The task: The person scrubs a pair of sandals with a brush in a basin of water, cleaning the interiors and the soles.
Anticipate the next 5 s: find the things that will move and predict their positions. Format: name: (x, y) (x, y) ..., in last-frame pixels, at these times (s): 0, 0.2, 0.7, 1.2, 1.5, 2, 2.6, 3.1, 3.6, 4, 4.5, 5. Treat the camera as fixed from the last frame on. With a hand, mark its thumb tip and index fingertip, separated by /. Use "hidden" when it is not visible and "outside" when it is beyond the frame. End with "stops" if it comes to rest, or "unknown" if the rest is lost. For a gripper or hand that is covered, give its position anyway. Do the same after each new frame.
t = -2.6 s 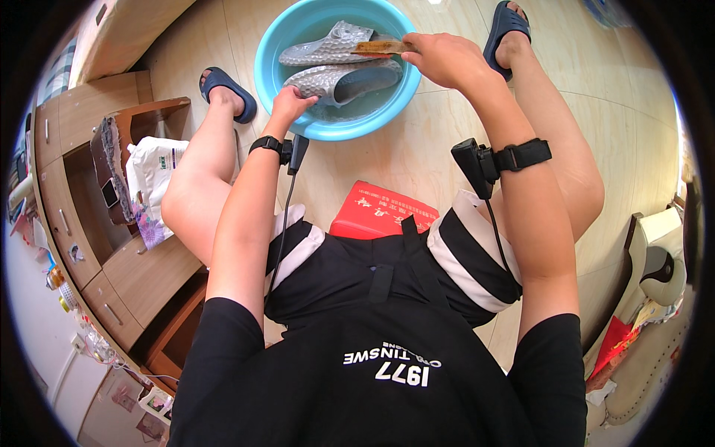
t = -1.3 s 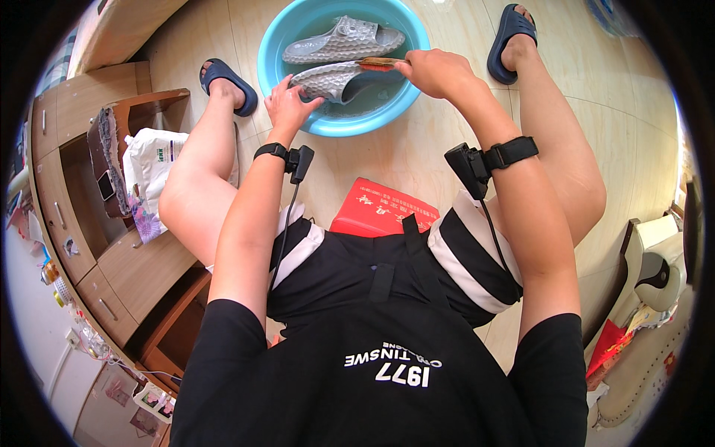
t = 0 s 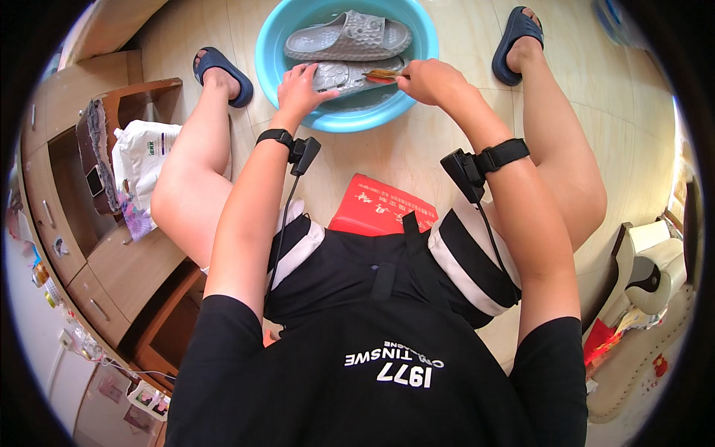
wooden brush with red bristles: (387, 76) (383, 76) (384, 77) (362, 79) (348, 78) (362, 74) (375, 72) (400, 55) (400, 61) (369, 70) (360, 66) (354, 68)
left hand: (335, 94)/(316, 65) (338, 94)/(316, 64) (344, 91)/(313, 61) (347, 90)/(315, 61) (349, 87)/(317, 61) (351, 91)/(325, 64) (326, 63)/(342, 57) (343, 90)/(334, 71) (343, 91)/(333, 69) (336, 87)/(332, 66) (329, 84)/(332, 64) (336, 87)/(335, 70)
right hand: (400, 80)/(414, 81) (396, 80)/(410, 82) (393, 90)/(403, 80) (367, 99)/(375, 90) (359, 99)/(364, 85) (373, 88)/(378, 78) (386, 85)/(390, 73) (408, 68)/(411, 59) (398, 73)/(418, 74) (375, 86)/(392, 84) (362, 79)/(379, 75) (361, 84)/(376, 71)

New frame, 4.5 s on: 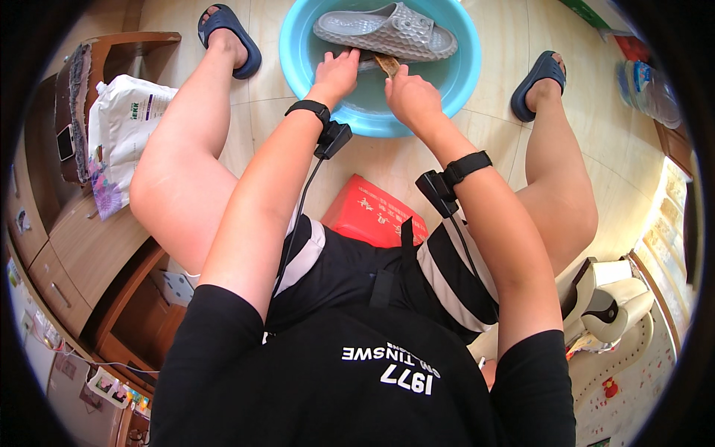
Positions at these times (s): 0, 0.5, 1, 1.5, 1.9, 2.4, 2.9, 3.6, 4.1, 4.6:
wooden brush with red bristles: (390, 67) (383, 67) (406, 66) (422, 67) (381, 74) (423, 69) (369, 69) (368, 70) (396, 73) (418, 78)
gray textured sandal: (370, 63) (365, 66) (375, 67) (379, 69) (370, 72) (379, 70) (364, 79) (366, 79) (372, 70) (369, 76)
left hand: (345, 75)/(354, 55) (352, 80)/(355, 61) (360, 81)/(361, 62) (360, 81)/(362, 61) (359, 81)/(360, 61) (361, 85)/(362, 60) (372, 97)/(349, 63) (375, 100)/(337, 55) (374, 98)/(348, 45) (361, 95)/(356, 58)
right hand: (389, 81)/(406, 80) (387, 86)/(404, 76) (404, 81)/(419, 77) (418, 79)/(435, 78) (392, 95)/(407, 82) (423, 80)/(438, 80) (379, 87)/(394, 79) (376, 85)/(391, 79) (405, 90)/(419, 88) (432, 94)/(442, 89)

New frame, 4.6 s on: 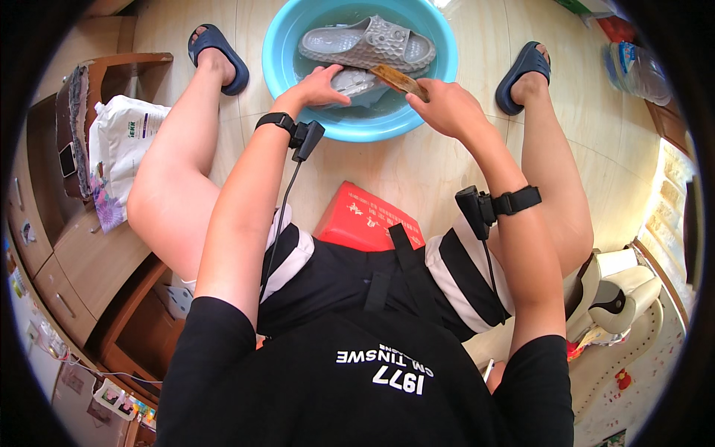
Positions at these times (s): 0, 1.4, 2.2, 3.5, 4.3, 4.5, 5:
wooden brush with red bristles: (400, 82) (416, 75) (418, 81) (415, 82) (414, 89) stops
gray textured sandal: (355, 84) (374, 80) stops
left hand: (349, 103)/(343, 68) (339, 58)/(357, 43) (332, 56)/(357, 51) (370, 55)/(363, 51) (378, 29)/(368, 39) stops
right hand: (414, 96)/(425, 91) (429, 90)/(438, 89) (430, 96)/(441, 99) (428, 99)/(442, 107) (427, 105)/(442, 111) stops

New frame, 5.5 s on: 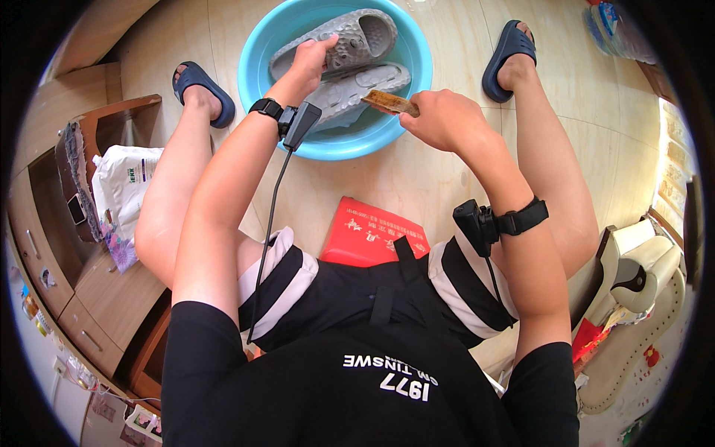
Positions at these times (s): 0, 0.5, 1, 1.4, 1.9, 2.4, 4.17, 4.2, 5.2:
wooden brush with red bristles: (390, 103) (390, 107) (386, 64) (381, 34) (347, 4) (320, 12) (317, 40) (319, 40) (328, 38)
gray textured sandal: (335, 46) (318, 29) (297, 18) (286, 9) (277, 27) (285, 44) (299, 65) (301, 65) (299, 58)
left hand: (335, 35)/(334, 43) (292, 12)/(310, 8) (250, 8)/(284, 1) (219, 8)/outside (189, 19)/outside (247, 36)/(275, 33) (290, 55)/(285, 51) (291, 56)/(286, 52) (294, 44)/(276, 40)
right hand: (408, 117)/(421, 115) (402, 120)/(416, 117) (395, 86)/(411, 73) (396, 50)/(417, 66) (384, 39)/(387, 71) (382, 45)/(401, 75) (347, 71)/(357, 85) stops

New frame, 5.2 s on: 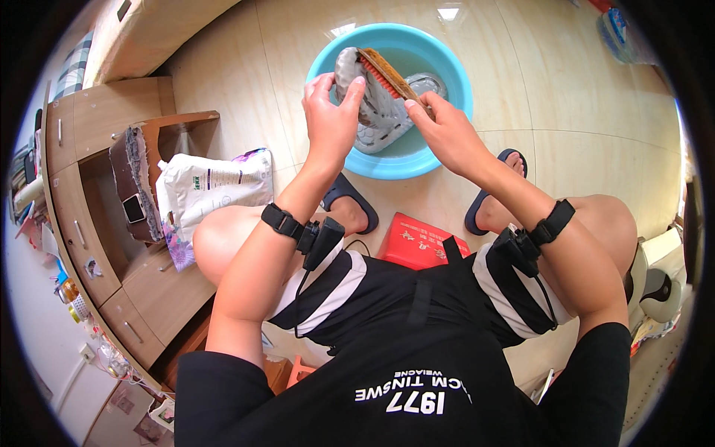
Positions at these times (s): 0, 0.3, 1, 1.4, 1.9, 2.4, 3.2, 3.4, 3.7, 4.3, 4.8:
wooden brush with red bristles: (391, 77) (392, 73) (400, 58) (395, 56) (402, 52) (395, 53) (405, 49) (394, 52) (395, 52) (393, 52) (403, 49)
gray textured sandal: (366, 92) (370, 92) (376, 89) (376, 89) (380, 88) stops
left hand: (363, 80)/(345, 74) (362, 77)/(354, 65) (374, 82)/(358, 63) (373, 83)/(358, 63) (380, 88)/(364, 65) (380, 88)/(367, 65) (387, 91)/(372, 66) stops
right hand: (407, 104)/(415, 112) (405, 101)/(417, 109) (411, 85)/(432, 94) (409, 80)/(429, 89) (413, 76)/(433, 84) stops

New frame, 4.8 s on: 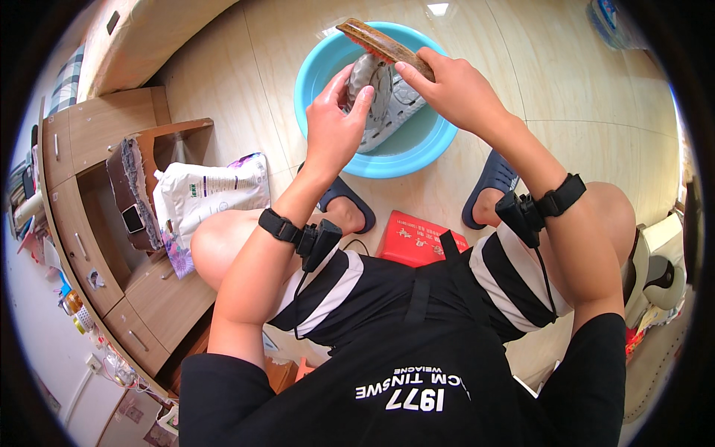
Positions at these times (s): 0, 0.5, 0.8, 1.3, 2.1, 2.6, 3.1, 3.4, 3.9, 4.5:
wooden brush with red bristles: (385, 47) (382, 49) (383, 47) (375, 56) (371, 67) (363, 94) (367, 75) (380, 58) (363, 79) (369, 69)
gray textured sandal: (370, 87) (365, 86) (358, 84) (360, 88) (359, 88) (346, 82) (352, 83) (369, 85) (347, 83) (354, 83)
left hand: (371, 90)/(354, 67) (364, 85)/(350, 67) (348, 78)/(334, 67) (346, 74)/(342, 65) (339, 71)/(338, 65) (313, 69)/(326, 67) (331, 67)/(339, 62) (365, 79)/(361, 70) (330, 69)/(332, 65) (339, 71)/(337, 67)
right hand: (396, 70)/(417, 75) (395, 72)/(416, 79) (396, 71)/(413, 82) (390, 80)/(408, 91) (383, 98)/(406, 100) (381, 127)/(406, 126) (386, 106)/(409, 103) (393, 84)/(412, 87) (382, 109)/(405, 106) (383, 96)/(401, 99)

